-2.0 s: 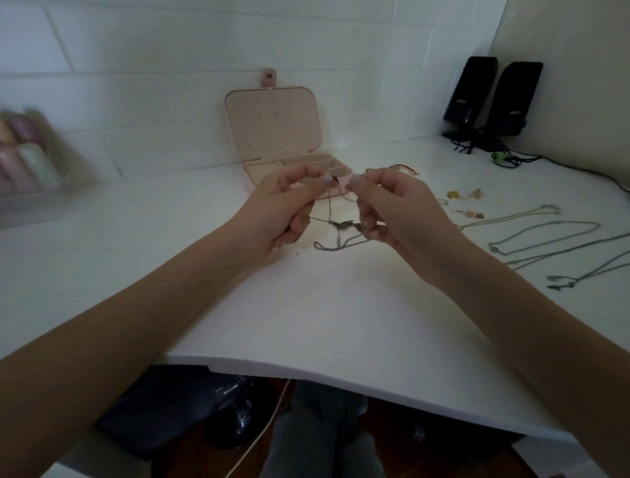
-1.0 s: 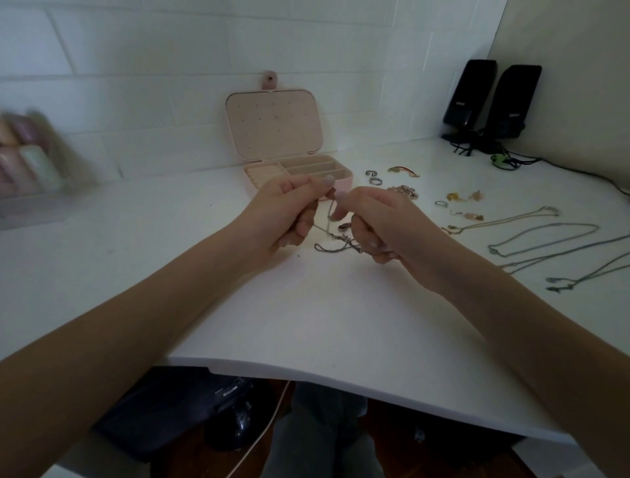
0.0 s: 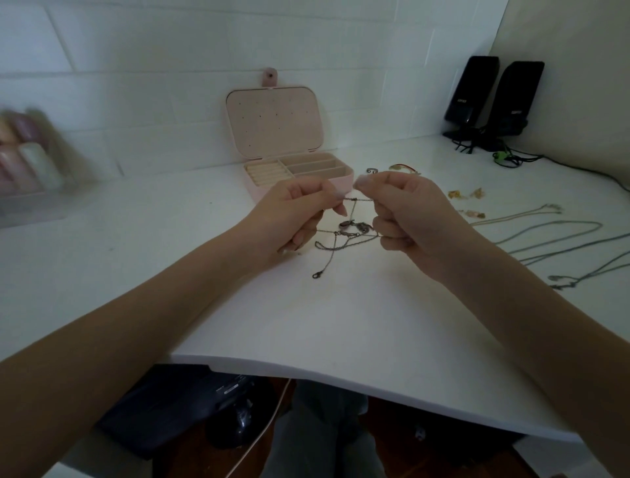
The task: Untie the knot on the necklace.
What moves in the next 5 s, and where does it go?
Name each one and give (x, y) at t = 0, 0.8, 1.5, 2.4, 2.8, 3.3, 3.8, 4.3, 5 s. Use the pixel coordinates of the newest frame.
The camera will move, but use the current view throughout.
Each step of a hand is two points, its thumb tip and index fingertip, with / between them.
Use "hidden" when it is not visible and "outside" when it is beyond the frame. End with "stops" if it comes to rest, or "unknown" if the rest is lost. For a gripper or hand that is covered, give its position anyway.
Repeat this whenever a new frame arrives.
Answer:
thin silver necklace with small charms: (346, 217) (343, 219) (341, 219) (357, 218) (350, 235) (350, 236) (341, 238) (339, 225) (332, 235)
left hand: (339, 192)/(338, 213) (337, 189)/(336, 211) (336, 188)/(340, 214) (341, 195)/(345, 218) (338, 194)/(340, 216) (345, 195)/(340, 218) (337, 226)/(336, 230) (339, 222)/(346, 215) (323, 203)/(327, 212)
right hand: (358, 183)/(365, 191) (348, 188)/(363, 200) (358, 191)/(362, 191) (366, 187)/(367, 186) (343, 193)/(344, 201) (340, 197)/(347, 210) (349, 191)/(356, 217) (356, 169)/(364, 191) (337, 212)/(339, 213)

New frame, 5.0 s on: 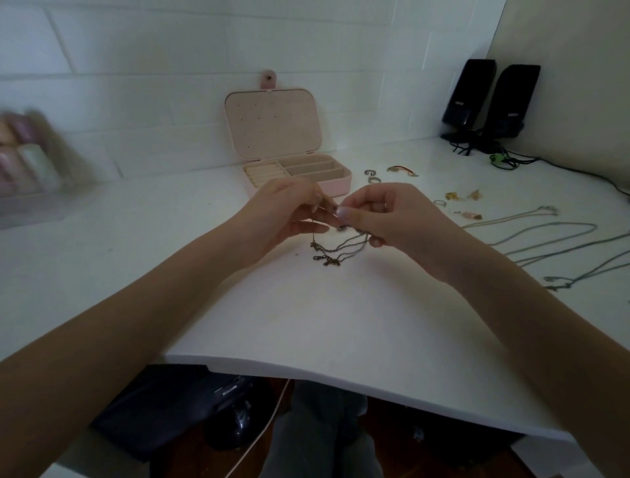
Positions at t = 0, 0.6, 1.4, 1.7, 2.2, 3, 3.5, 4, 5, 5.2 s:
thin silver necklace with small charms: (330, 237) (337, 212) (337, 212) (352, 218) (325, 203) (347, 210) (340, 209) (342, 248) stops
left hand: (321, 204)/(325, 214) (338, 206)/(341, 215) (323, 194)/(329, 210) (341, 221)/(334, 234) (281, 144)/(291, 199) (342, 205)/(341, 205) (319, 181)/(323, 197) (309, 193)/(325, 208) (343, 207)/(340, 212) (332, 201)/(337, 212)
right hand: (335, 213)/(337, 215) (352, 182)/(355, 194) (373, 155)/(385, 193) (397, 165)/(372, 167) (353, 220)/(343, 233) (356, 186)/(352, 188) (354, 181)/(350, 199) (346, 200)/(351, 204) (353, 182)/(353, 191) (341, 197)/(340, 199)

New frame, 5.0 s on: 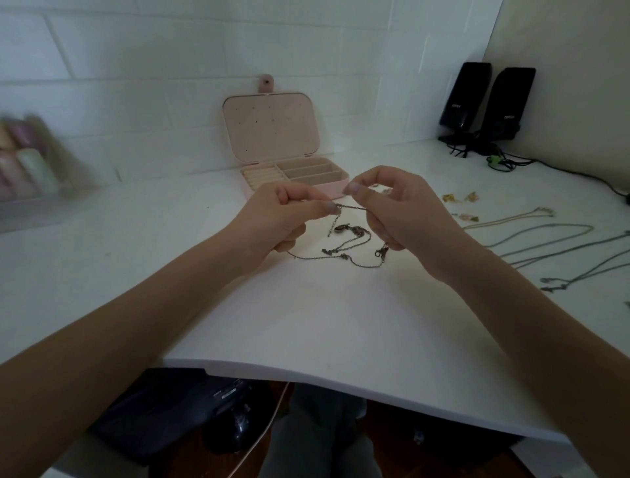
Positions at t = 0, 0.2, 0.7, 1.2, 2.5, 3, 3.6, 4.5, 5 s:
thin silver necklace with small charms: (340, 251) (339, 251) (333, 249) (341, 249) (322, 232) (332, 256) (289, 235) (403, 179) outside
left hand: (339, 210)/(336, 215) (329, 204)/(334, 215) (328, 208)/(323, 224) (316, 198)/(306, 215) (206, 132)/(217, 151) (324, 173)/(332, 199) (310, 174)/(329, 181) (337, 206)/(342, 211) outside
right hand: (350, 185)/(349, 195) (338, 201)/(336, 202) (335, 215)/(339, 212) (345, 198)/(348, 201) (431, 151)/(425, 139) (332, 199)/(328, 194) (344, 207)/(336, 176) (498, 133)/(488, 136) outside

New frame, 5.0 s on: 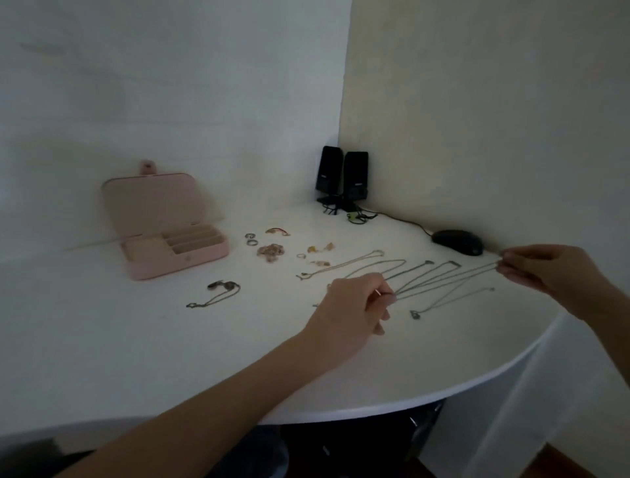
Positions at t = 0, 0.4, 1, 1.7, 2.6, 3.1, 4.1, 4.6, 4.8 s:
thin silver necklace with small charms: (445, 279) (473, 309) (466, 315) (465, 316) (431, 344) stops
dark chain necklace with oval pendant: (217, 294) (217, 294) (217, 294) (217, 294) (218, 289) (219, 287) (223, 282) (215, 257) (218, 254)
left hand: (387, 294)/(389, 302) (429, 319)/(427, 325) (417, 303)/(411, 315) (427, 326)/(419, 330) (251, 282)/(257, 269) (214, 285)/(218, 284) (218, 285)/(216, 291) (146, 234)/(153, 240) (139, 236)/(142, 240)
right hand: (499, 254)/(502, 255) (516, 287)/(512, 283) (514, 284)/(507, 281) (506, 282)/(491, 291) (308, 275)/(300, 269) (220, 283)/(221, 284) (228, 246)/(226, 254) (236, 243)/(234, 258) (244, 240)/(246, 248)

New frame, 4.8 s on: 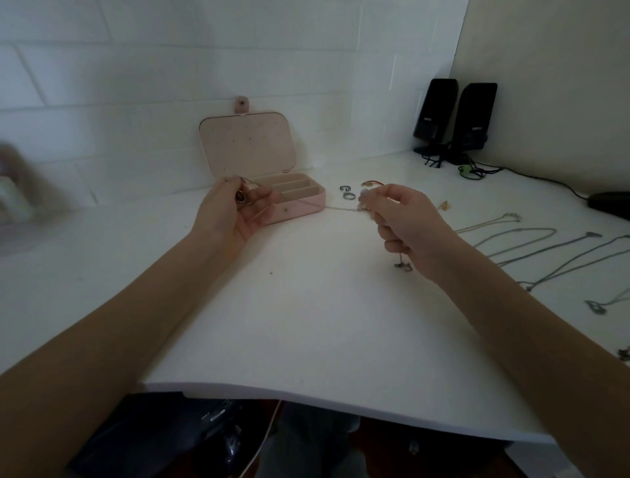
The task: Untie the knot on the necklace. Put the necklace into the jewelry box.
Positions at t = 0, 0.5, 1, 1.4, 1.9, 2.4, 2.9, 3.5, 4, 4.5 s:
dark chain necklace with oval pendant: (325, 207) (320, 231) (324, 278) (327, 284) (367, 215) (330, 222) (333, 253) (329, 247) stops
silver link bracelet: (375, 208) (375, 208) (375, 208) (375, 208) (375, 208) (375, 208) (375, 208) (368, 205) (355, 197) (349, 192)
gold beaded bracelet: (368, 209) (368, 209) (368, 209) (368, 209) (368, 209) (368, 209) (368, 209) (362, 206) (352, 198) (338, 197)
left hand: (242, 181)/(246, 186) (234, 188)/(227, 191) (310, 208)/(304, 222) (314, 213)/(321, 223) (297, 205)/(320, 206) (262, 209)/(266, 216) (265, 264)/(263, 258) (327, 182)/(322, 190) (351, 207)/(352, 190) (334, 178)/(341, 186)
right hand: (361, 192)/(362, 201) (388, 183)/(375, 187) (322, 211)/(319, 211) (321, 220)/(327, 234) (420, 166)/(413, 184) (379, 214)/(383, 225) (380, 239)/(389, 239) (366, 206)/(368, 207) (360, 181)/(358, 183) (349, 182)/(346, 181)

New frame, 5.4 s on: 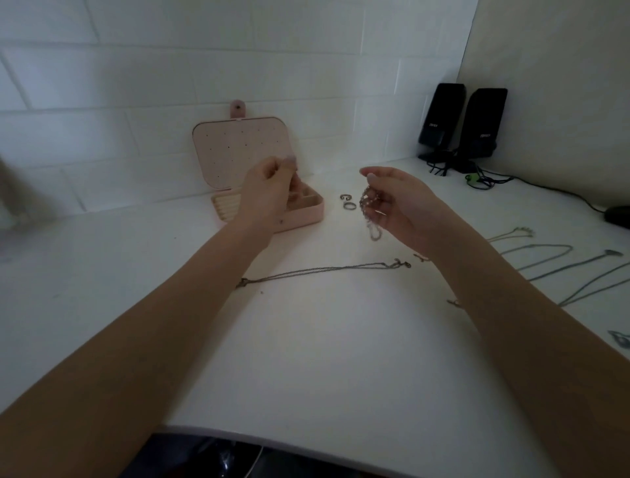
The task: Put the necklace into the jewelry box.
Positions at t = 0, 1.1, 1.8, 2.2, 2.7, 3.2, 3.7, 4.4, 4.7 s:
silver link bracelet: (370, 212) (349, 229) (374, 239) stops
gold beaded bracelet: (293, 187) (320, 237) (322, 237) (317, 238) (317, 238) (317, 238) (317, 238) hidden hidden
red cord bracelet with gold chain: (377, 193) (377, 193) (377, 193) (377, 193) (370, 192) (363, 186) (321, 211) (261, 249) (265, 251)
silver ring: hidden (348, 203) (368, 206) stops
left hand: (290, 157)/(295, 175) (331, 222)/(331, 233) (328, 223)/(324, 234) (319, 224)/(328, 219) (321, 213)/(329, 211) (321, 200)/(326, 194) (309, 202)/(314, 206) (244, 237)/(247, 236) (238, 233)/(235, 228)
right hand: (365, 179)/(359, 173) (348, 195)/(342, 190) (399, 202)/(394, 203) (408, 202)/(394, 197) (391, 198)/(384, 200) (373, 174)/(367, 162) (332, 220)/(327, 207) (284, 245)/(267, 245) (305, 236)/(285, 235)

